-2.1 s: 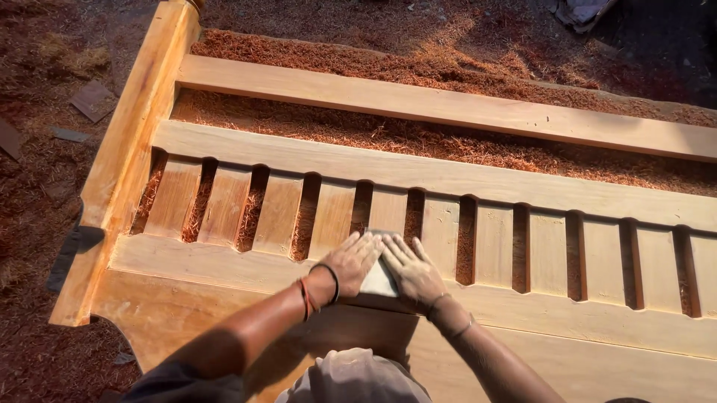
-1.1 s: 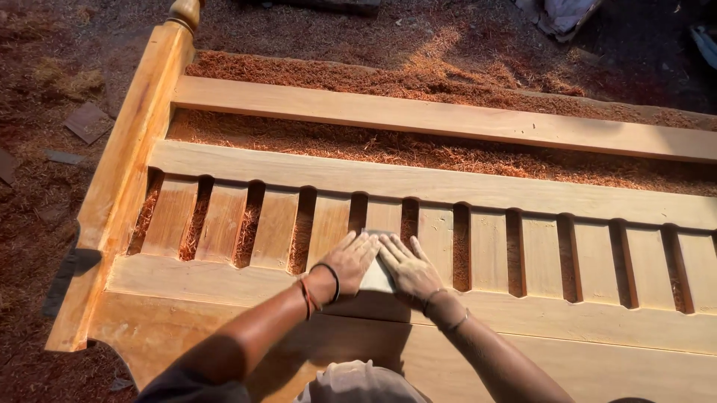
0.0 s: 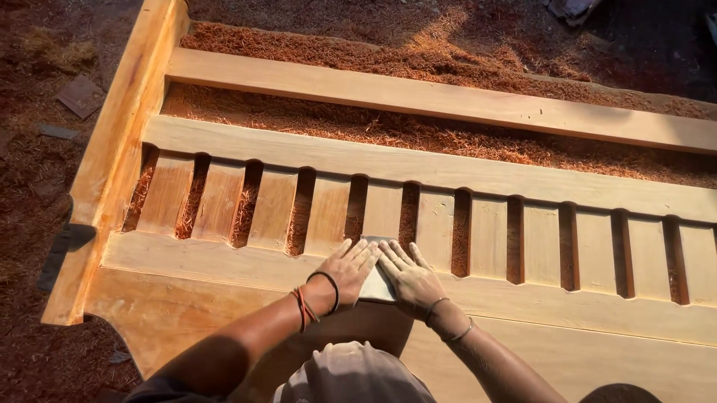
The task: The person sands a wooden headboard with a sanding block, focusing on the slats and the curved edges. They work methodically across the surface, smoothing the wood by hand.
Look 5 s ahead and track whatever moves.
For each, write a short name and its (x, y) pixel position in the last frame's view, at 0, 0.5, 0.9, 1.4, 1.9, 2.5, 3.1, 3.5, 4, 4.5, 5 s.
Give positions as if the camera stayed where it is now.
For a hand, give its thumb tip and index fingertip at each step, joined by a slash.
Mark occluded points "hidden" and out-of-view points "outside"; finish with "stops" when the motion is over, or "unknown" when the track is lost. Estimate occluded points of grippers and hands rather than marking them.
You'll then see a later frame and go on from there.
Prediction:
white sanding block: (376, 272) (376, 277) (374, 279) (379, 276) (375, 265) (384, 238) (384, 257) (385, 230) (386, 228) (386, 228) (379, 227)
left hand: (363, 268)/(376, 241) (361, 274)/(372, 245) (358, 275)/(373, 247) (357, 272)/(379, 252) (354, 262)/(373, 241) (362, 243)/(380, 223) (356, 264)/(381, 241) (362, 239)/(384, 219) (365, 233)/(387, 217) (367, 231)/(387, 215) (361, 234)/(379, 216)
right hand: (391, 266)/(381, 238) (389, 270)/(377, 246) (386, 275)/(377, 249) (394, 273)/(380, 253) (389, 262)/(376, 240) (396, 243)/(385, 222) (399, 262)/(386, 241) (397, 239)/(388, 218) (400, 233)/(392, 215) (400, 233)/(391, 215) (393, 234)/(385, 215)

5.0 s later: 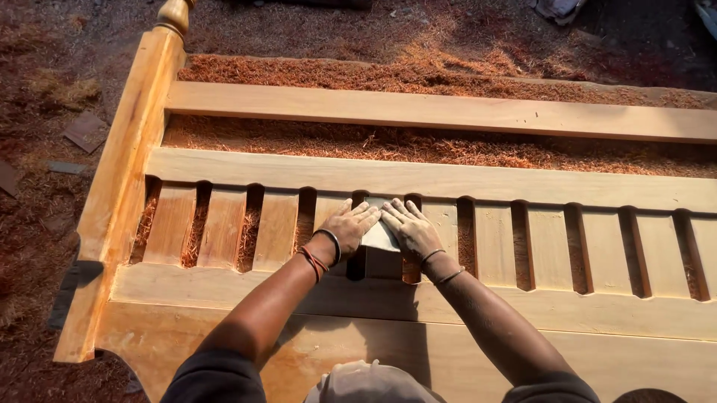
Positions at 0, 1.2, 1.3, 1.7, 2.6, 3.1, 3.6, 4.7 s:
white sanding block: (379, 227) (383, 275) (382, 242) (383, 280) (385, 277) (384, 277) (383, 277) (381, 251)
left hand: (361, 236)/(378, 217) (358, 269)/(378, 249) (359, 245)/(379, 226) (364, 276)/(380, 258) (370, 264)/(382, 248) (364, 272)/(381, 251) (366, 269)/(378, 251) (361, 252)/(367, 233)
right hand: (393, 233)/(384, 215) (393, 266)/(382, 248) (394, 243)/(382, 224) (398, 269)/(385, 250) (401, 266)/(390, 247) (405, 261)/(386, 244) (404, 264)/(385, 244) (391, 244)/(368, 225)

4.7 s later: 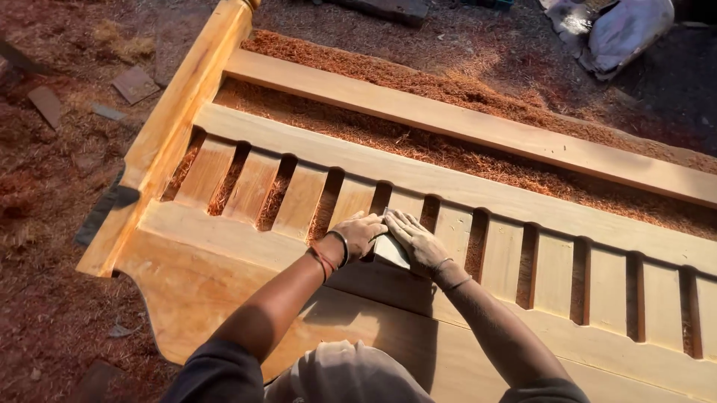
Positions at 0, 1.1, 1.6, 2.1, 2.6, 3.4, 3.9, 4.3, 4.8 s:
white sanding block: (392, 243) (391, 231) (389, 217) (388, 263) (403, 266) (402, 275) (409, 252) (406, 250) (393, 215)
left hand: (373, 240)/(382, 224) (212, 290)/(189, 273) (213, 293)/(176, 275) (218, 295)/(184, 276) (219, 291)/(188, 273) (222, 293)/(195, 277) (218, 292)/(196, 279) stops
right hand: (403, 239)/(385, 216) (400, 240)/(378, 222) (398, 225)/(379, 208) (400, 246)/(377, 233) (408, 249)/(385, 238) (412, 256)/(385, 243) (415, 241)/(395, 228) (412, 245)/(391, 230) (399, 222)/(380, 200)

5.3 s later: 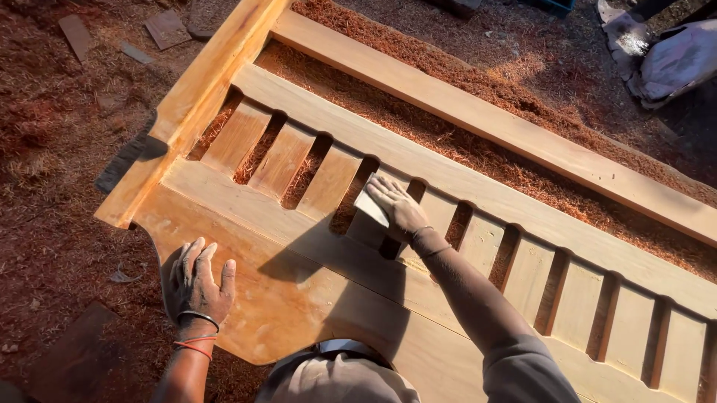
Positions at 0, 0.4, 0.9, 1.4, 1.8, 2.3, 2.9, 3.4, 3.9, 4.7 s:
white sanding block: (374, 203) (371, 199) (370, 198) (353, 248) (354, 240) (365, 242) (377, 197) (368, 248) (377, 260) (375, 265)
right hand: (380, 215)/(362, 191) (380, 210)/(362, 189) (381, 215)/(363, 191) (373, 229)/(352, 214) (375, 227)/(354, 210) (377, 231)/(354, 219) (391, 210)/(370, 186) (390, 238)/(370, 220) (396, 248)/(367, 236) (391, 249)/(369, 234)

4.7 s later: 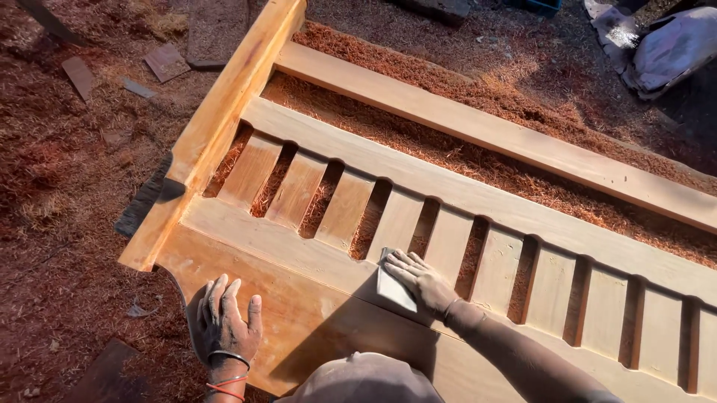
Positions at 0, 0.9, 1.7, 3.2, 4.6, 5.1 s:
white sanding block: (397, 281) (402, 260) (406, 268) (378, 253) (388, 256) (394, 211)
right hand: (410, 263)/(388, 250) (417, 241)/(394, 229) (414, 251)/(394, 236) (399, 243)/(379, 225) (404, 246)/(378, 232) (401, 223)/(382, 207)

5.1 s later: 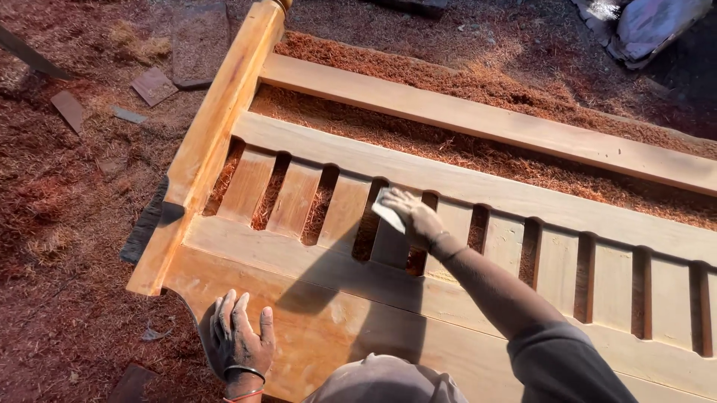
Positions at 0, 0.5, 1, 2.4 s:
white sanding block: (391, 210) (387, 213) (382, 261) (410, 218)
right hand: (399, 222)/(378, 208) (398, 231)/(379, 215) (404, 244)/(378, 233) (415, 232)/(400, 213)

